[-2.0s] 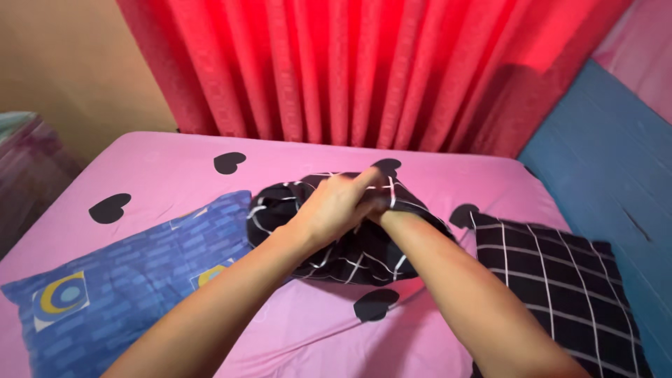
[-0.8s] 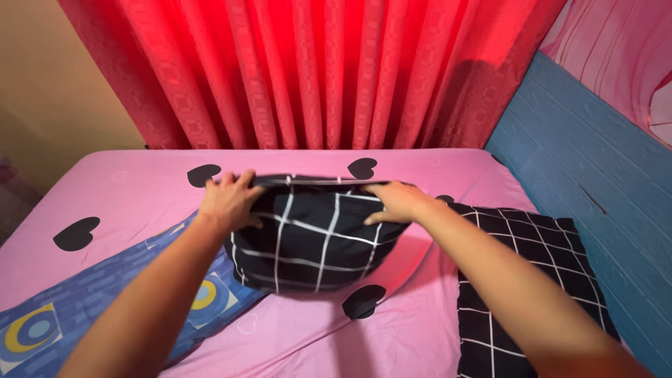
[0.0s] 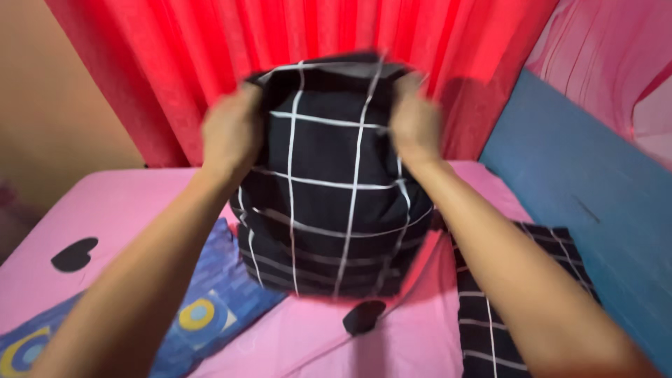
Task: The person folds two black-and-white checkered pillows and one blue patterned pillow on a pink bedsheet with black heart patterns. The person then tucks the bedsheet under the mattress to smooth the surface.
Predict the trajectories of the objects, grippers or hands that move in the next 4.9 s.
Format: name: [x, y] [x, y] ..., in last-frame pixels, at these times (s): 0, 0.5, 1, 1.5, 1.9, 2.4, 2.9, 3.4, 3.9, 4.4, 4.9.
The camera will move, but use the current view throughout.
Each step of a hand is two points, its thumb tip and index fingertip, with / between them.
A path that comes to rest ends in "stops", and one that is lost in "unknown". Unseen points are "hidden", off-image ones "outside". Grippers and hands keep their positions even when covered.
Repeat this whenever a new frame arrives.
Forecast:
black checkered pillow: [328, 181] [324, 255] [319, 261] [329, 222] [323, 246] [361, 258] [340, 255] [341, 237] [332, 243] [331, 238] [328, 158]
left hand: [258, 115]/[255, 107] [247, 156]/[252, 148] [232, 175]/[215, 160] [265, 244]/[263, 235] [271, 172]/[254, 173] [290, 224]/[294, 226] [267, 191]/[266, 187] [229, 176]/[236, 182] [261, 231]/[249, 208] [257, 201]/[261, 197] [234, 123]/[235, 92]
right hand: [405, 97]/[404, 101] [372, 134]/[382, 129] [350, 180]/[341, 164] [390, 133]/[391, 132] [383, 187]/[415, 139] [409, 179]/[427, 153] [395, 176]/[391, 166] [417, 152]/[423, 137] [384, 202]/[391, 165] [383, 201]/[372, 186] [414, 113]/[423, 74]

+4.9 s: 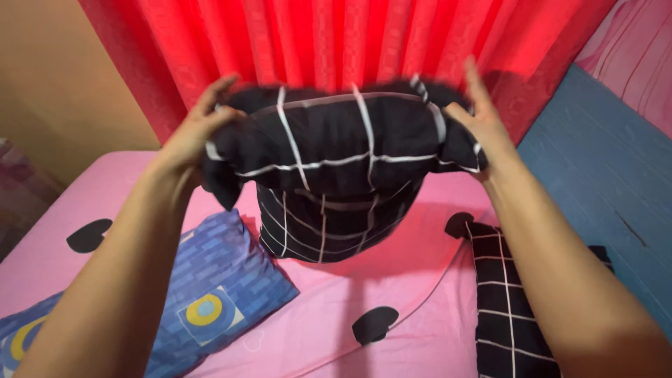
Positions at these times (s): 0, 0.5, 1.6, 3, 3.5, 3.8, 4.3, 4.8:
black checkered pillow: [341, 163] [343, 202] [356, 289] [349, 285] [351, 293] stops
left hand: [247, 124]/[249, 93] [268, 108]/[269, 91] [338, 329]/[324, 291] [315, 224]/[308, 204] [330, 243]/[322, 228] [346, 296]/[342, 278] [377, 355]/[369, 319] outside/[375, 352]
right hand: [429, 119]/[439, 81] [438, 80]/[444, 47] [366, 319]/[378, 275] [370, 230]/[378, 208] [348, 256]/[355, 234] [350, 292]/[353, 269] [385, 360]/[386, 326] outside/[380, 361]

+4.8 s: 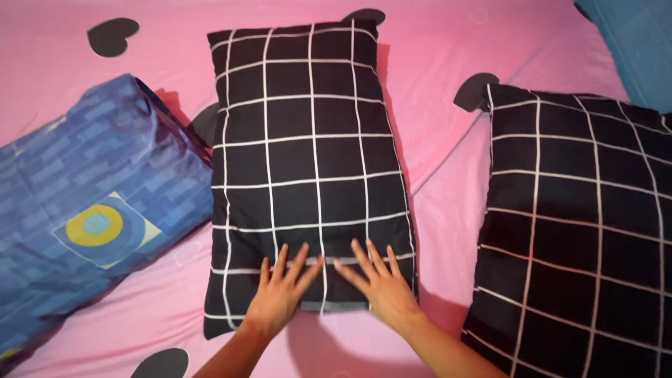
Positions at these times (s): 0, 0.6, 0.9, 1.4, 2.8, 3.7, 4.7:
black checkered pillow: [307, 170] [307, 170] [307, 170] [307, 170] [307, 170] [317, 182] [333, 239]
left hand: [300, 296]/[325, 248] [305, 187]/[296, 151] [307, 182]/[297, 152] [271, 97]/[256, 73] [277, 127]/[267, 99] [257, 199]/[255, 209] [233, 259]/[201, 245]
right hand: [373, 290]/[332, 257] [327, 191]/[340, 149] [325, 171]/[336, 149] [283, 91]/[287, 56] [294, 109]/[309, 81] [363, 176]/[391, 149] [409, 242]/[448, 202]

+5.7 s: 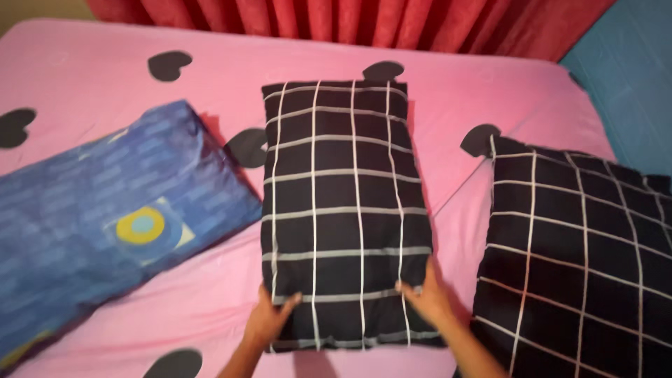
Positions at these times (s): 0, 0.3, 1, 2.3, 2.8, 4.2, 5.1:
black checkered pillow: [344, 210] [348, 236] [350, 221] [536, 228] [515, 259] [504, 232] [504, 232]
left hand: [302, 295]/[272, 276] [273, 295]/[265, 288] [277, 179]/[282, 197] [474, 238]/[423, 210] [482, 250]/[440, 230] [541, 346]/[548, 304] [231, 264]/[216, 231]
right hand: [396, 283]/[434, 252] [432, 293]/[456, 271] [425, 180]/[443, 159] [635, 271]/outside [573, 271]/[632, 252] [511, 219]/[519, 187] [303, 234]/[298, 218]

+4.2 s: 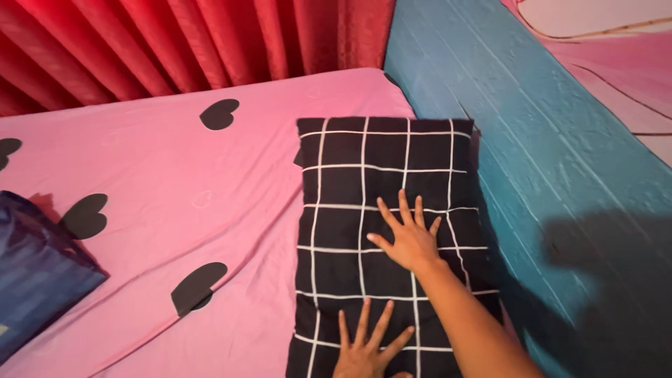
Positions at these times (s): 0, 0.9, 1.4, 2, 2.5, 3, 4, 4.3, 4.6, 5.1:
blue patterned pillow: [37, 268] [37, 268] [37, 268] [37, 268] outside [60, 281] outside outside [27, 300] outside
left hand: [416, 377]/[416, 328] outside outside outside outside outside outside outside outside [7, 367]/outside
right hand: [372, 236]/[379, 197] [61, 340]/[61, 316] outside [40, 333]/[21, 284] [38, 277]/[18, 248] [72, 223]/[90, 190] [94, 241]/[143, 220] [137, 290]/[185, 275] [117, 289]/[150, 260] [102, 337]/[111, 302]

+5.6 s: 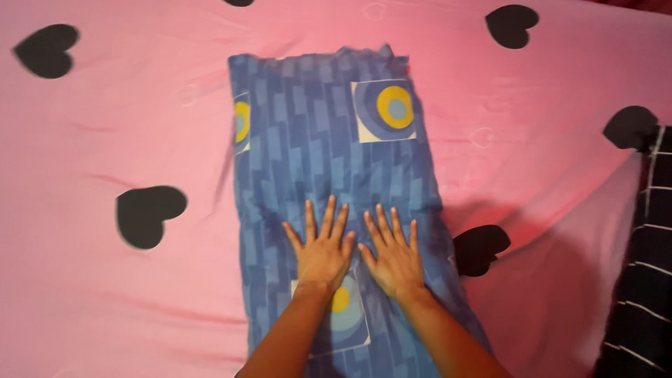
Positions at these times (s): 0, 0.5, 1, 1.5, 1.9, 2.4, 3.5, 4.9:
blue patterned pillow: [341, 220] [341, 220] [341, 220] [341, 220] [341, 220] [341, 220] [349, 205] [338, 186]
left hand: [345, 238]/[338, 210] [315, 287]/[294, 256] [349, 297]/[331, 260] [353, 326]/[335, 284] [342, 313]/[327, 276] [284, 326]/[264, 308] [255, 192]/[246, 186] [265, 121]/[245, 106]
right hand: [355, 247]/[362, 211] [375, 281]/[380, 243] [357, 272]/[361, 233] [352, 295]/[352, 256] [360, 302]/[362, 261] [423, 291]/[454, 253] [402, 178]/[432, 140] [365, 105]/[391, 83]

